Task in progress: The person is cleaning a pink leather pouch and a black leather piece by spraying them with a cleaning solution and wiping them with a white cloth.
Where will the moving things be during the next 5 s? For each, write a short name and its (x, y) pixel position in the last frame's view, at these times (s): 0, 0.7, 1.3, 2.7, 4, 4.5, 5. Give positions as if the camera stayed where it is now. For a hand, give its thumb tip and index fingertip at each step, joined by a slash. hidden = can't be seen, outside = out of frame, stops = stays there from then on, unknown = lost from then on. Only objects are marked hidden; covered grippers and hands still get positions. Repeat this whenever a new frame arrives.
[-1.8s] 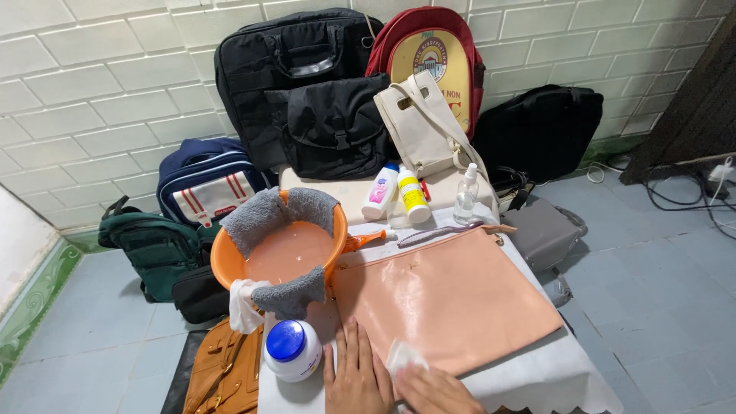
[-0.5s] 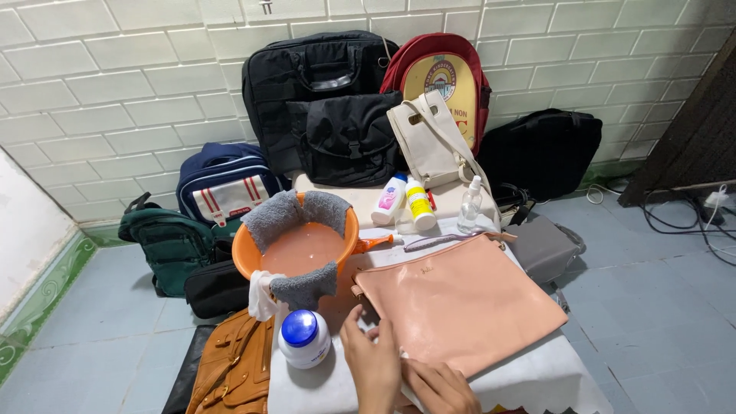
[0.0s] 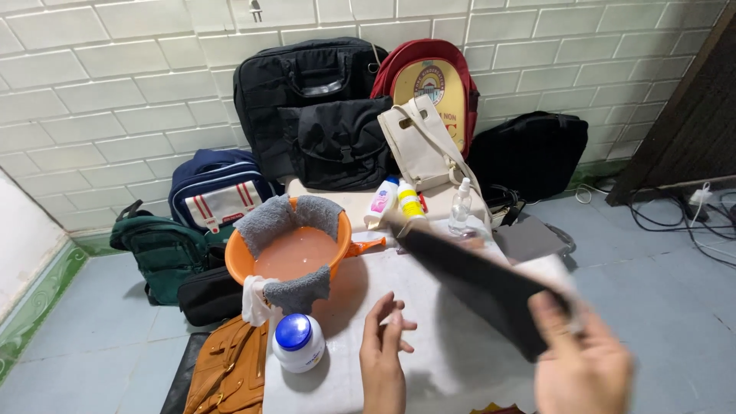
pink and black leather pouch: (483, 287) (487, 328) (453, 320) stops
small white wipe: (577, 313) (619, 291) (489, 332) (408, 350) (425, 287) (390, 309) (440, 275)
left hand: (391, 316)/(393, 297) (402, 333)/(371, 299) (373, 318)/(353, 291) (374, 320)/(356, 291) stops
right hand: (543, 307)/(549, 295) (597, 318)/(595, 296) (484, 365)/(489, 338) (397, 404)/(406, 354) (412, 314)/(423, 293) (386, 349)/(377, 322) (417, 290)/(441, 268)

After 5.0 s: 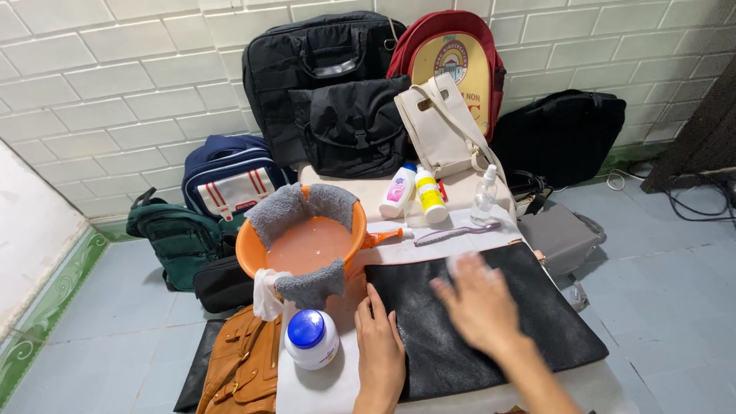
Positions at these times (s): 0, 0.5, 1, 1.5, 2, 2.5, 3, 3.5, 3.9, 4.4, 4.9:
small white wipe: (460, 266) (496, 277) (410, 317) (443, 274) (518, 263) (424, 331) (391, 286) (378, 285) (387, 291) (420, 297) (495, 259)
left hand: (391, 318)/(369, 288) (391, 316)/(369, 288) (384, 319)/(369, 289) (381, 332)/(369, 287) (381, 334)/(369, 290) (381, 330)/(368, 290) (386, 320)/(366, 292) (386, 336)/(369, 298) (385, 331)/(366, 301) (390, 335)/(364, 298) (379, 339)/(367, 300)
right hand: (436, 282)/(460, 258) (476, 300)/(495, 274) (410, 354)/(406, 322) (421, 299)/(436, 274) (500, 285)/(517, 261) (426, 369)/(419, 335) (387, 318)/(385, 289) (378, 308)/(370, 298) (392, 322)/(383, 296) (402, 339)/(409, 303) (470, 283)/(492, 251)

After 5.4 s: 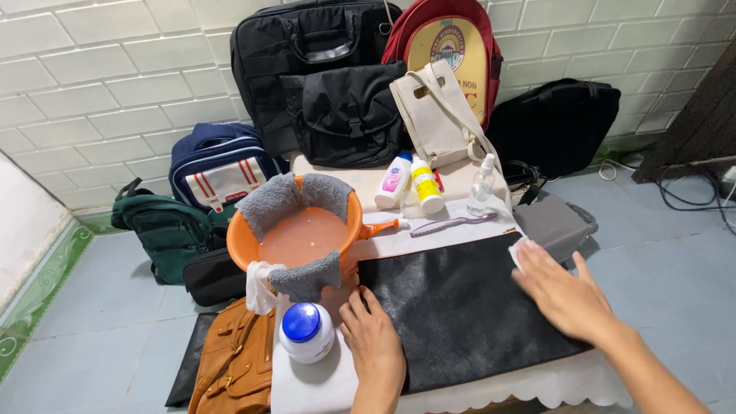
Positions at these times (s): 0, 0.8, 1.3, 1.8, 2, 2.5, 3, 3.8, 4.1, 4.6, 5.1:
small white wipe: (520, 252) (466, 255) (464, 255) (419, 320) (433, 263) (495, 272) (455, 325) (362, 378) (370, 357) (374, 362) (372, 367)
clear spray bottle: (481, 185) (481, 185) (481, 185) (481, 185) (481, 185) (481, 185) (481, 185) (489, 147) (433, 263) (475, 245) (578, 286)
left hand: (376, 331)/(363, 292) (377, 331)/(363, 292) (379, 334)/(363, 292) (374, 326)/(364, 292) (374, 330)/(362, 293) (373, 330)/(363, 294) (418, 315)/(401, 292) (376, 372)/(365, 384) (379, 355)/(368, 357) (381, 363)/(371, 363) (383, 372)/(372, 360)
right hand: (519, 280)/(521, 249) (442, 281)/(462, 252) (454, 281)/(462, 249) (421, 367)/(408, 328) (420, 289)/(426, 256) (494, 297)/(492, 270) (470, 316)/(457, 306) (476, 160)/(490, 101) (434, 278)/(405, 243) (475, 262)/(453, 226) (579, 304)/(558, 266)

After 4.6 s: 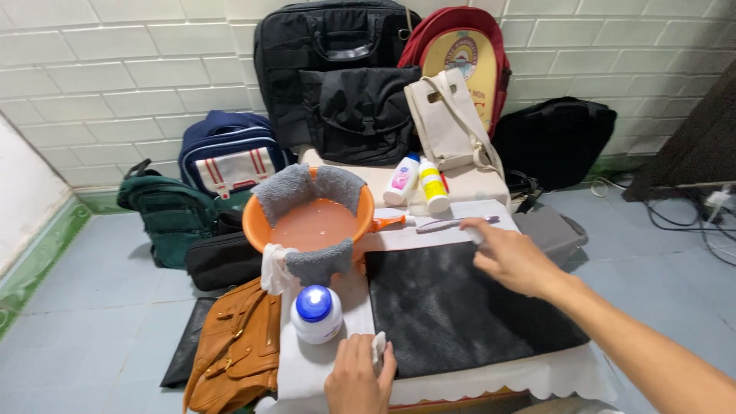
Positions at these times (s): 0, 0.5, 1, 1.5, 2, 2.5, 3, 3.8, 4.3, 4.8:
small white wipe: (378, 348) (378, 354) (379, 356) (377, 355) (375, 356) (359, 349) (457, 323) (333, 201) (306, 225) hidden
clear spray bottle: (483, 244) (576, 289) (482, 320) (621, 293) (525, 166) (496, 182) stops
larger white cloth: (276, 268) (276, 268) (276, 268) (276, 268) (276, 268) (276, 268) (276, 268) (276, 268) (282, 257) (295, 231)
left hand: (385, 350)/(376, 349) (387, 359)/(377, 347) (387, 363)/(377, 348) (386, 360)/(377, 348) (384, 363)/(377, 347) (354, 363)/(358, 345) (430, 327)/(424, 299) (314, 349)/(314, 334) (271, 270)/(263, 264) (266, 214)/(270, 210)
right hand: (483, 259)/(464, 224) (578, 304)/(560, 268) (489, 343)/(462, 304) (604, 301)/(603, 253) (513, 168)/(537, 134) (480, 185)/(511, 143) (459, 310)/(442, 312) (341, 191)/(341, 178) (325, 221)/(318, 220) (290, 214)/(281, 212)

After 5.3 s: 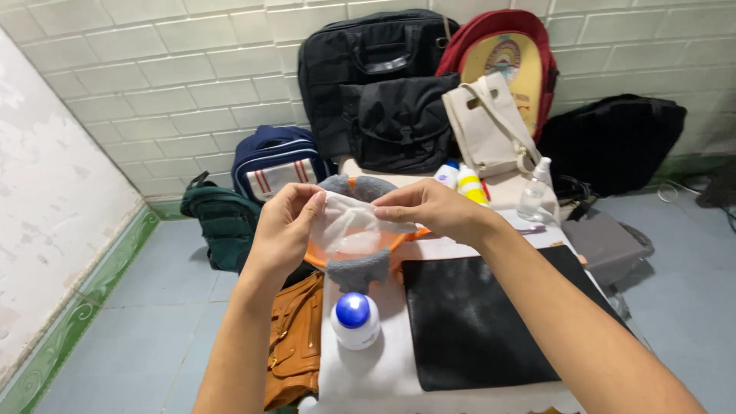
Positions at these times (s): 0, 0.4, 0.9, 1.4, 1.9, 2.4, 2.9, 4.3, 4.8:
larger white cloth: (351, 224) (444, 249) (493, 255) (488, 260) (489, 280) (487, 292) (483, 303) (491, 315) (487, 339)
left hand: (322, 195)/(327, 194) (438, 221)/(442, 224) (518, 265)/(504, 236) (491, 248)/(484, 244) (504, 289)/(480, 253) (471, 282)/(457, 261) (474, 305)/(466, 275) (473, 300)/(470, 279) (448, 334)/(458, 301)
right hand: (387, 216)/(376, 213) (482, 248)/(479, 237) (524, 231)/(508, 233) (536, 239)/(518, 230) (536, 237)/(518, 247) (528, 285)/(525, 257) (523, 310)/(518, 261) (522, 283)/(517, 261) (543, 363)/(522, 338)

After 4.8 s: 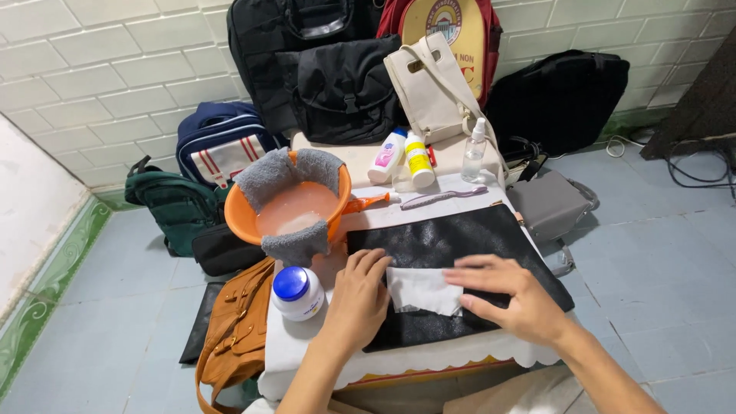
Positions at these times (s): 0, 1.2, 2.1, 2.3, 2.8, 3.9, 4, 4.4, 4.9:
larger white cloth: (423, 291) (403, 249) (358, 274) (373, 233) (381, 306) (508, 270) (517, 270) (438, 312) (415, 313)
left hand: (381, 290)/(389, 258) (405, 340)/(376, 303) (382, 346)/(357, 314) (388, 340)/(356, 311) (381, 338)/(349, 311) (377, 340)/(354, 310) (374, 338)/(356, 311) stops
right hand: (464, 306)/(445, 285) (388, 289)/(383, 264) (338, 310)/(342, 280) (350, 267)/(360, 234) (365, 365)/(361, 317) (473, 299)/(491, 263) (469, 290)/(501, 261) (421, 354)/(421, 314) (394, 326)/(392, 310)

